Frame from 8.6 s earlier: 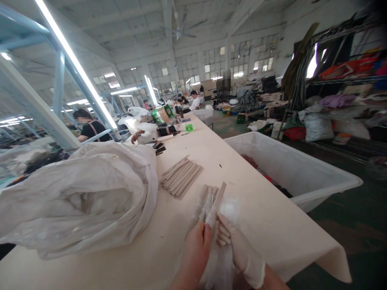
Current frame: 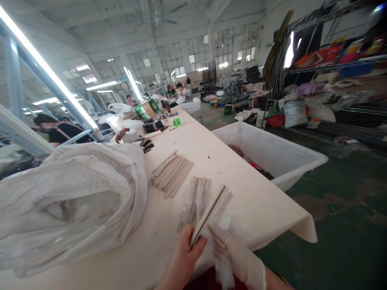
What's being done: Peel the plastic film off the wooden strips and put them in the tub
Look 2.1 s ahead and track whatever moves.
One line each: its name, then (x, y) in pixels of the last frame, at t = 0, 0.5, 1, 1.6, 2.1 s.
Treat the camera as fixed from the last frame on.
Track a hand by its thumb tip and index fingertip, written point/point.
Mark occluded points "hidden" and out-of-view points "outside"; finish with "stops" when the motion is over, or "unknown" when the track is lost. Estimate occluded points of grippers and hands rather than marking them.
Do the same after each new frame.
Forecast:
crumpled wad of plastic film: (224, 242) (234, 236) (236, 231) (238, 226) (242, 220)
small bunch of wooden strips: (209, 214) (197, 192) (222, 200) (204, 201) (202, 220)
left hand: (201, 238)/(197, 244) (194, 212)/(193, 218) (220, 222)/(215, 222) (199, 221)/(201, 222) (195, 245)/(191, 254)
right hand: (217, 215)/(224, 234) (225, 209)/(218, 211) unknown

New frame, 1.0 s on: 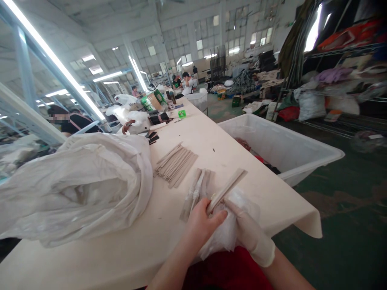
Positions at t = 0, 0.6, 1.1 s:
crumpled wad of plastic film: (238, 221) (241, 216) (244, 211)
small bunch of wooden strips: (226, 191) (208, 191) (205, 208)
left hand: (223, 212)/(217, 212) (202, 209)/(204, 210) (197, 231)/(193, 239)

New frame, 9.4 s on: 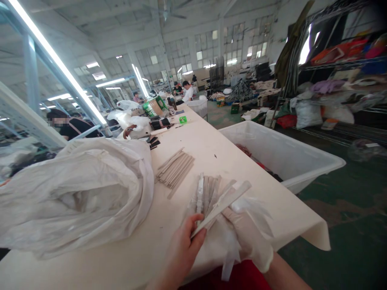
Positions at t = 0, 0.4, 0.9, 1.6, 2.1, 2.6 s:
crumpled wad of plastic film: (235, 232) (236, 229) (243, 227) (238, 235) (237, 235) (241, 229)
small bunch of wooden strips: (220, 208) (219, 202) (223, 193) (235, 194) (229, 192) (220, 187)
left hand: (202, 229)/(201, 222) (209, 223)/(207, 220) (210, 208)/(210, 207) (231, 220)/(229, 222) (224, 217)/(223, 221) (220, 213)/(219, 216)
right hand: (219, 207)/(217, 214) (221, 208)/(214, 214) (229, 203)/(227, 211) (229, 207)/(225, 209) (236, 207)/(231, 217) (242, 204)/(237, 200)

